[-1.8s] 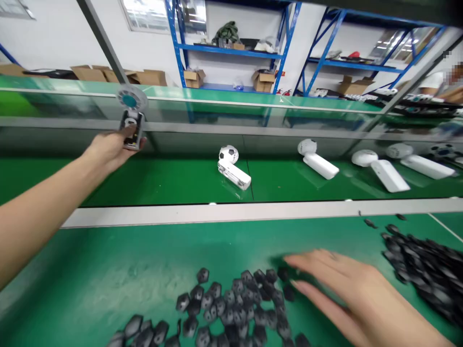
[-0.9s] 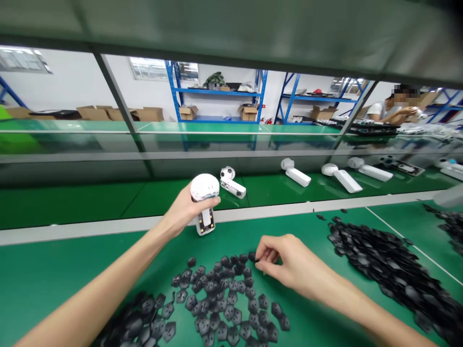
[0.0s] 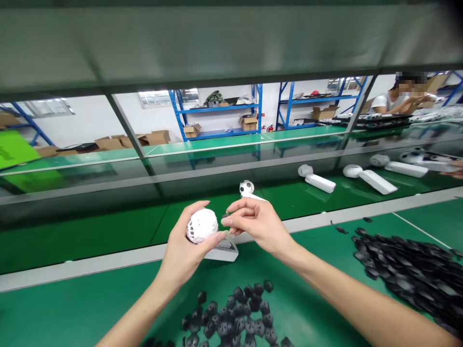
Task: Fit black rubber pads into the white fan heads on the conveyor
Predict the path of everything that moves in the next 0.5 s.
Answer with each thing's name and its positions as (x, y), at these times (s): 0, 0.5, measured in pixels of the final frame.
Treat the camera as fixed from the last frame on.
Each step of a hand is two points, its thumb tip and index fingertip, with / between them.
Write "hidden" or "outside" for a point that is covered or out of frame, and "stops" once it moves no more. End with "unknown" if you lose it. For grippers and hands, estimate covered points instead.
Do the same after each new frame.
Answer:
black pentagonal rubber pad: (225, 219) (216, 234)
left hand: (223, 227)/(207, 206) (225, 232)/(209, 218)
right hand: (217, 226)/(226, 216) (211, 241)/(217, 238)

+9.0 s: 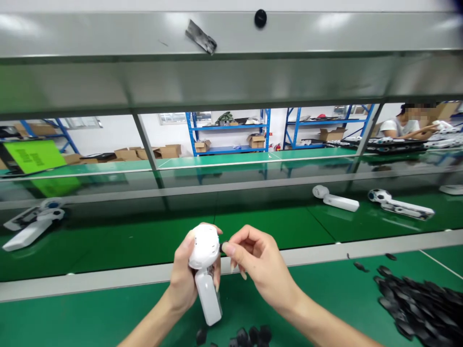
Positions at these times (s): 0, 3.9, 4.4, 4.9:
white handheld fan: (206, 270) (243, 206) stops

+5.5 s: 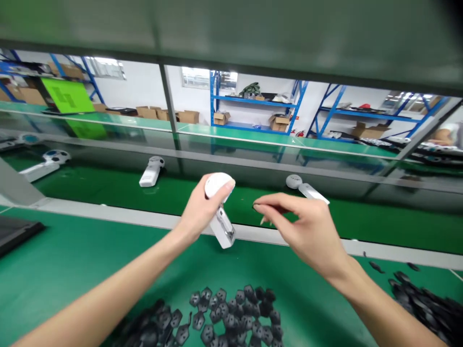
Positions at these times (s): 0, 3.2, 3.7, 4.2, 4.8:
white handheld fan: hidden (287, 215) (285, 216) (299, 194) (278, 209)
black pentagonal rubber pad: (255, 206) (226, 215) (226, 215) (244, 182) hidden
left hand: (235, 181)/(225, 182) (245, 212)/(231, 201) (246, 213)/(231, 201) (259, 188)/(244, 182) (255, 194)/(252, 183)

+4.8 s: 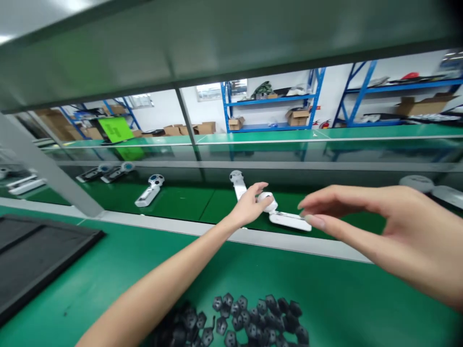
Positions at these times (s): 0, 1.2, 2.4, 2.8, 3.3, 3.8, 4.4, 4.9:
white handheld fan: (284, 214) (325, 229) stops
left hand: (270, 196)/(267, 184) (154, 191)/(150, 190) (159, 195)/(162, 190) (161, 195)/(165, 191) (169, 195)/(168, 192) (170, 195)/(170, 193) stops
right hand: (304, 216)/(298, 213) (256, 257)/(278, 270) (261, 309)/(252, 271) outside outside/(214, 324) outside outside outside

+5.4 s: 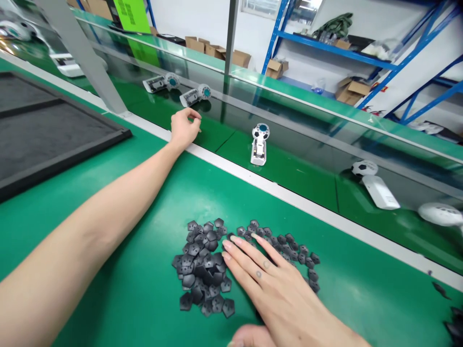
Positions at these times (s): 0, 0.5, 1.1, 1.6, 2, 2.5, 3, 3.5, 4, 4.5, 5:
white handheld fan: (195, 95) (195, 95) (195, 95) (195, 95) (195, 95) (236, 94) (298, 70) hidden (428, 157) (359, 165) (349, 163)
black pentagonal rubber pad: hidden hidden (250, 230) (249, 235) (260, 229) hidden hidden hidden (327, 165) (307, 170) hidden
left hand: (196, 122)/(200, 120) (197, 122)/(200, 120) (197, 122)/(200, 120) (197, 122)/(201, 120) (191, 116)/(195, 116) (220, 104)/(213, 97) (246, 100)/(250, 99) (279, 101)/(271, 118) (313, 173)/(293, 129) (316, 175)/(299, 152) (309, 161)/(296, 143)
right hand: (225, 343)/(221, 255) (261, 287)/(251, 249) (257, 227)/(250, 230) (248, 236)/(249, 236) (265, 223)/(266, 231) (289, 212)/(277, 215) (292, 209)/(286, 215) (294, 187)/(291, 189) (333, 161)/(320, 169) (314, 172)/(302, 178) (311, 194)/(300, 196)

